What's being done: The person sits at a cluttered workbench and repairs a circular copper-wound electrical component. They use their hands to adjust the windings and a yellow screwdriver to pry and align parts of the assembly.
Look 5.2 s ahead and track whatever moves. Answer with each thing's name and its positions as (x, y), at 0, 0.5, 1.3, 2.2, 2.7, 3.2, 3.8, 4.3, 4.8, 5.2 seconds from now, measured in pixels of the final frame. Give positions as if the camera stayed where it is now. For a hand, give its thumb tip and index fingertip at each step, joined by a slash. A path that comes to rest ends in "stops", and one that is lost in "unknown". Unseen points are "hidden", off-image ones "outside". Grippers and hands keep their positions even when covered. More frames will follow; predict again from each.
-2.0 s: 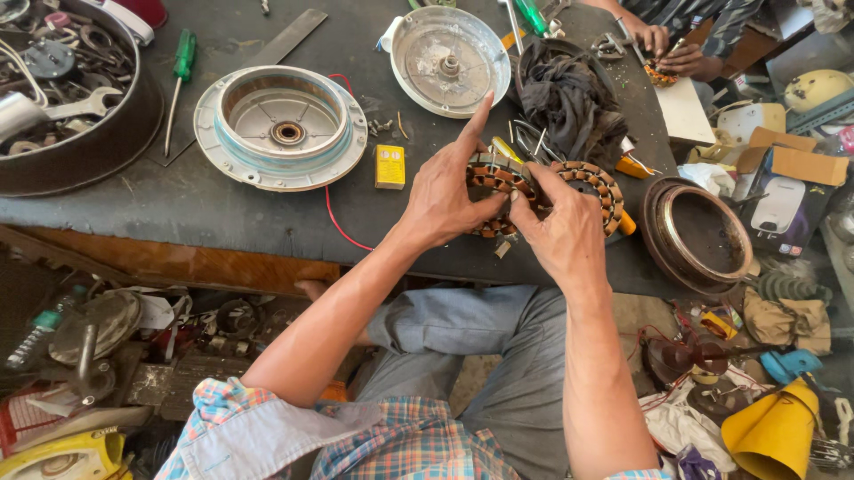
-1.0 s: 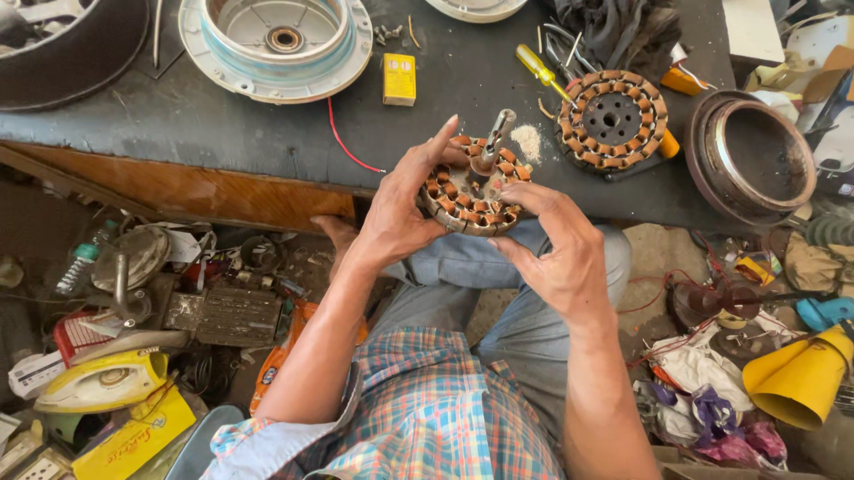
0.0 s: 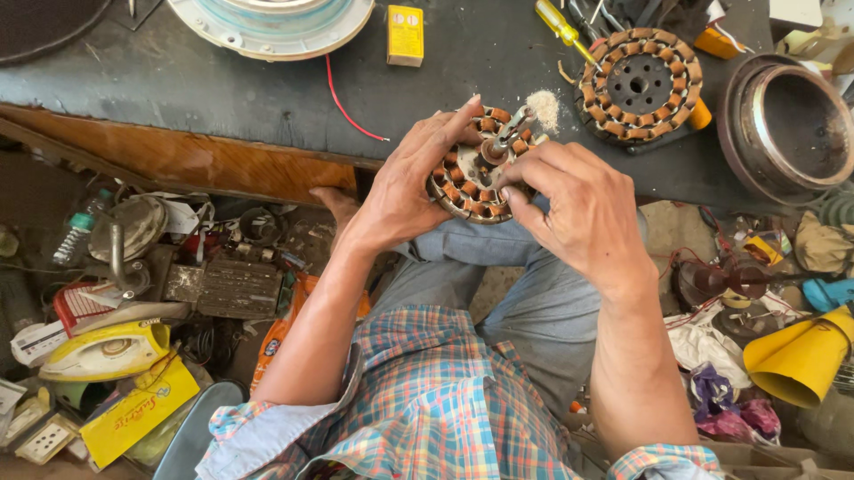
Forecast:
copper-wound stator with metal shaft: (484, 164) (487, 164) (475, 123) (474, 116) stops
yellow screwdriver: (567, 33) (567, 33) (567, 33) (558, 20) (642, 75) (568, 164) (564, 160) (570, 161) (570, 155) (573, 153)
left hand: (470, 200)/(474, 95) (463, 196)/(479, 100) (453, 170)/(467, 54) (471, 197)/(490, 77) (466, 195)/(482, 79) (467, 193)/(484, 83) (467, 192)/(482, 81) (467, 190)/(481, 77) (466, 193)/(483, 80) (468, 191)/(483, 84)
right hand: (509, 196)/(510, 177) (516, 190)/(515, 178) (478, 184)/(531, 81) (547, 45)/(562, 43) (590, 108)/(606, 100) (509, 181)/(540, 172) (503, 180)/(545, 170) (511, 179)/(550, 168) (506, 177)/(546, 164) (510, 178)/(545, 162)

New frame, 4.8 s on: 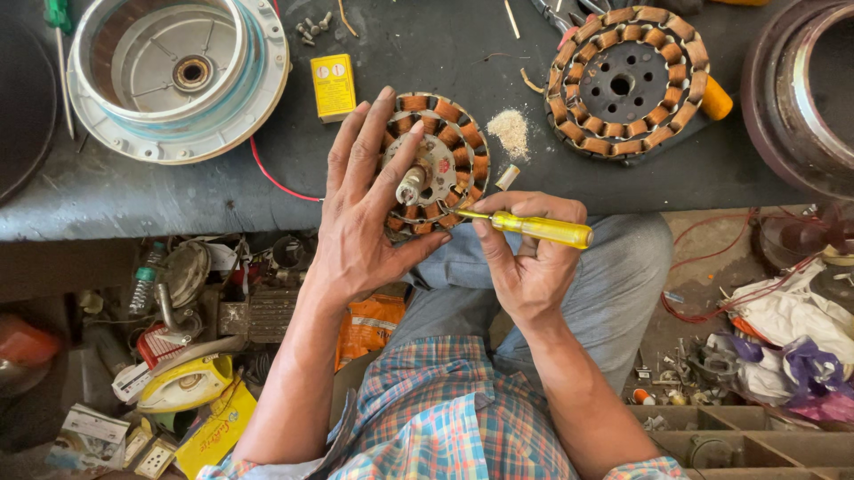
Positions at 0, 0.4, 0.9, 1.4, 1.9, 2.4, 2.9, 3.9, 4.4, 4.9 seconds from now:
yellow screwdriver: (522, 224) (526, 218) (527, 225) (527, 234) (528, 225) (526, 233) (527, 228) (557, 244) (520, 221) (521, 235)
left hand: (443, 241)/(423, 128) (444, 239)/(425, 132) (447, 238)/(429, 128) (450, 238)/(430, 129) (450, 239)/(430, 131) (447, 241)/(428, 130) (447, 243)/(428, 131) (453, 237)/(403, 126) (448, 239)/(428, 135) (452, 234)/(431, 135)
right hand: (479, 224)/(521, 204) (484, 223)/(520, 201) (485, 226)/(523, 206) (485, 225)/(525, 214) (485, 223)/(522, 205) (484, 226)/(526, 210) (487, 222)/(521, 205) (514, 226)/(556, 209) (478, 203)/(510, 187) (474, 212)/(519, 200)

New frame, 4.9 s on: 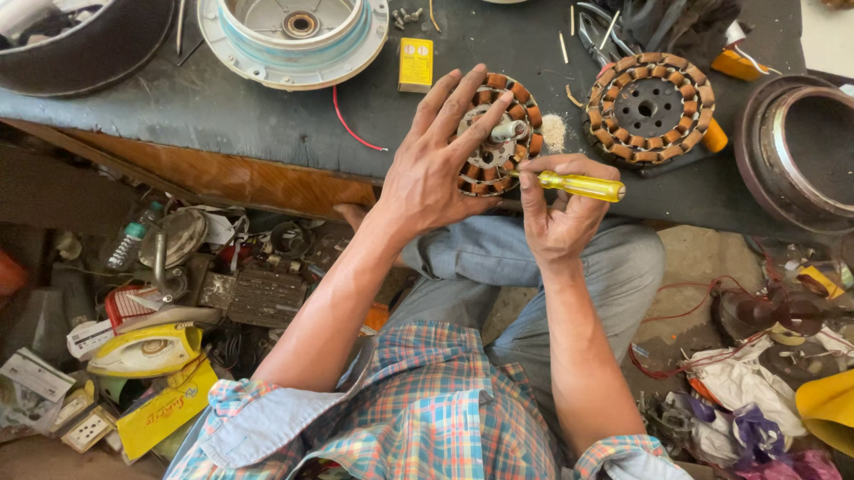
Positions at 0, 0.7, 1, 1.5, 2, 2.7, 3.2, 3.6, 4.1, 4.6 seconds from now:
copper-wound stator with metal shaft: (488, 135) (489, 135) (490, 134) (490, 133) (489, 133) (484, 143) (507, 112) (511, 66) (508, 52) (510, 50)
yellow screwdriver: (566, 183) (561, 180) (567, 179) (566, 177) (576, 176) (554, 191) (583, 153) (590, 66) (613, 45) (577, 79)
left hand: (491, 200)/(508, 97) (494, 199)/(507, 97) (492, 202)/(508, 96) (496, 198)/(509, 95) (493, 196)/(508, 99) (488, 194)/(485, 69) (503, 109)/(469, 16) (518, 71)/outside (526, 40)/outside (519, 38)/outside
right hand: (522, 173)/(562, 166) (516, 170)/(555, 167) (524, 168)/(563, 165) (521, 166)/(559, 163) (535, 168)/(572, 160) (534, 185)/(541, 144) (536, 132)/(557, 85) (546, 39)/(567, 11) (583, 20)/outside (544, 46)/(565, 49)

